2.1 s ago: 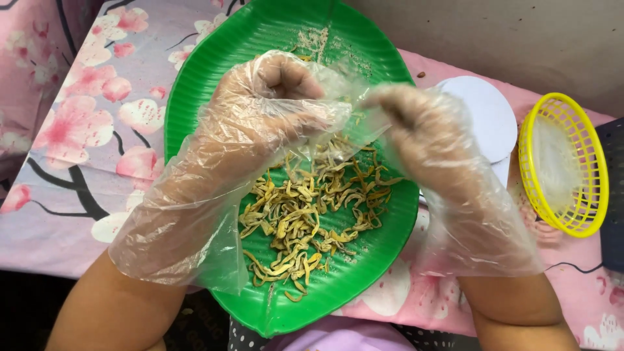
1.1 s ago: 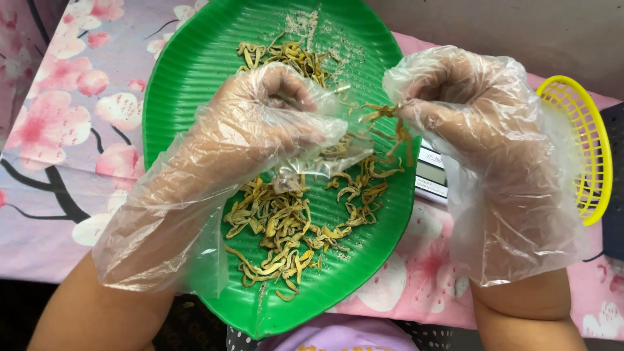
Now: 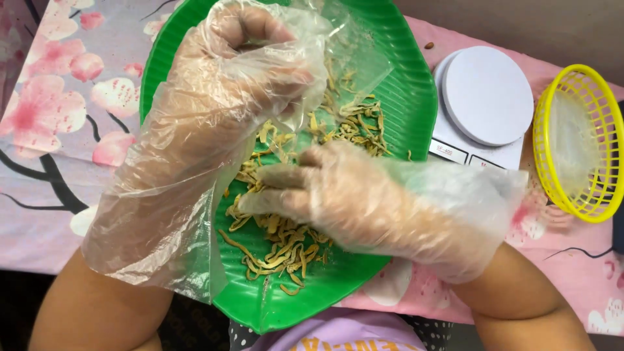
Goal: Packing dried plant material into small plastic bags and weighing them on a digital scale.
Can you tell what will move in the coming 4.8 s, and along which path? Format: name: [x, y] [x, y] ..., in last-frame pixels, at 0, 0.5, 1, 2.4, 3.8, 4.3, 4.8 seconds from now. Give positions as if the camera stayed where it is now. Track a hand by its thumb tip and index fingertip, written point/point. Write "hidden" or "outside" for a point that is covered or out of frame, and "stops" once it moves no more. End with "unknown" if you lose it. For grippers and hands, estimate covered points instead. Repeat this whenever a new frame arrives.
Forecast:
small clear plastic bag: [343, 66] [325, 50] [310, 44] [316, 64] [325, 115] [336, 153] [334, 154]
pinch of dried plant strips: hidden hidden hidden hidden [340, 203] [434, 124] [403, 106]
left hand: [305, 72]/[278, 46] [289, 42]/[255, 61] [267, 31]/[239, 25] [291, 46]/[250, 54] [307, 116]/[302, 76] [327, 151]/[324, 110] [326, 154]/[327, 112]
right hand: [291, 193]/[247, 193] [280, 242]/[254, 239] [276, 276]/[254, 262] [328, 243]/[301, 236] [343, 211]/[328, 201] [432, 127]/[446, 121] [404, 120]/[412, 102]

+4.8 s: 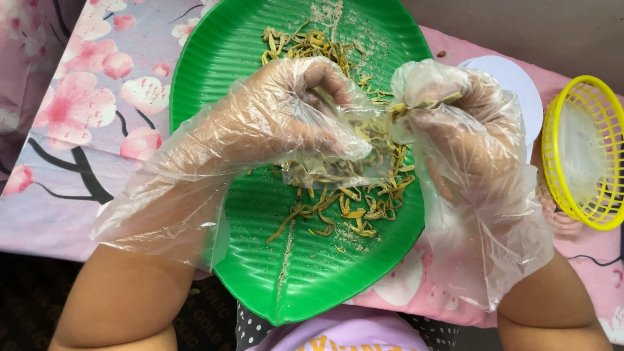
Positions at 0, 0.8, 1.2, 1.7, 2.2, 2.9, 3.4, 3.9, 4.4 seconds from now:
small clear plastic bag: [349, 151] [357, 116] [353, 95] [367, 108] [362, 134] [372, 113] [378, 134] [388, 156] [389, 156]
pinch of dried plant strips: [417, 105] [377, 102] hidden hidden hidden hidden hidden hidden hidden
pinch of dried plant strips: hidden hidden hidden hidden hidden [358, 189] [454, 132] [431, 136] [444, 121]
left hand: [341, 151]/[344, 110] [341, 88]/[330, 90] [341, 62]/[328, 73] [355, 141]/[362, 94] [338, 147]/[343, 133] [338, 131]/[343, 114] [359, 147]/[355, 136] [364, 172]/[358, 159] [359, 172]/[356, 156]
right hand: [419, 119]/[426, 102] [400, 104]/[397, 126] [396, 122]/[375, 110] [409, 117]/[401, 114] [422, 124]/[421, 104] [393, 274]/[372, 206] [458, 145]/[455, 135] [437, 141]/[450, 128] [448, 127]/[457, 121]

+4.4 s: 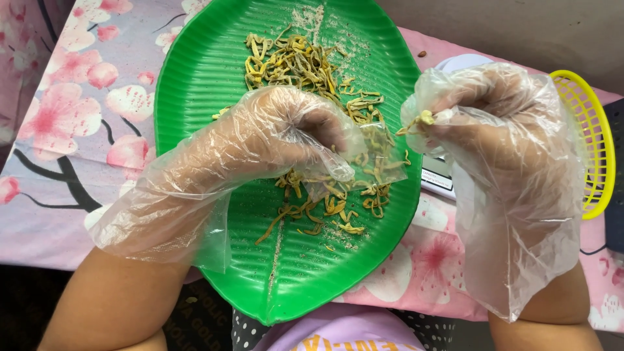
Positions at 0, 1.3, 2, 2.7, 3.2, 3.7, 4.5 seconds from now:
small clear plastic bag: [371, 156] [357, 143] [358, 133] [345, 119] [353, 133] [342, 98] [352, 101]
pinch of dried plant strips: [419, 120] [386, 130] [396, 118] hidden hidden hidden hidden
left hand: [342, 173]/[339, 157] [335, 112]/[340, 135] [337, 98]/[338, 126] [339, 105]/[340, 120] [346, 188]/[340, 139] [342, 140]/[327, 103] [332, 147]/[315, 111]
right hand: [424, 126]/[433, 119] [392, 134]/[401, 130] [406, 121]/[414, 125] [386, 134]/[367, 126] [393, 140]/[377, 133] [408, 108]/[417, 98] [358, 193]/[354, 176]

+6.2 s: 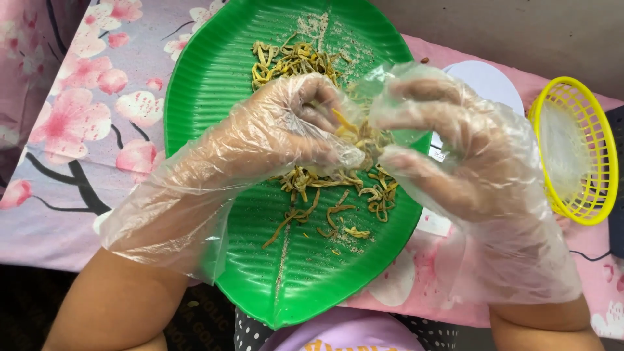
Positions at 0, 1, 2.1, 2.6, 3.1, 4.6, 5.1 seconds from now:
small clear plastic bag: [363, 125] [358, 138] [361, 87] [368, 110] [374, 145] [366, 150] [362, 150]
pinch of dried plant strips: [351, 127] [346, 155] hidden hidden hidden hidden hidden
left hand: [339, 163]/[342, 122] [346, 191]/[352, 170] [333, 137]/[317, 115] [352, 157]/[331, 144] [332, 184]/[340, 164] [352, 206]/[380, 163] [353, 196]/[365, 161]
right hand: [395, 151]/[383, 122] [394, 151]/[375, 148] [372, 194]/[367, 177] [407, 161]/[416, 149] [411, 105]/[405, 127] [438, 110]/[461, 104] [373, 135]/[391, 147]

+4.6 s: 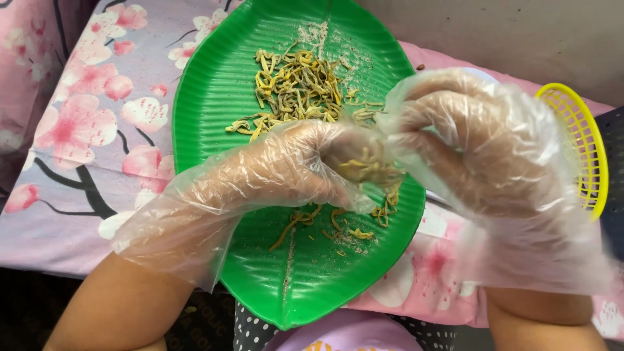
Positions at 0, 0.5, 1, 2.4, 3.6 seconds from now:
small clear plastic bag: [369, 156] [365, 155] [375, 155] [504, 110] [504, 117]
left hand: [356, 210]/[381, 169] [356, 200]/[367, 166] [370, 198]/[380, 156] [394, 144]/[370, 160] [479, 199]/[497, 113]
right hand: [438, 117]/[459, 112] [378, 142]/[394, 153] [411, 136]/[412, 156] [534, 107]/[555, 66] [523, 84]/[524, 85]

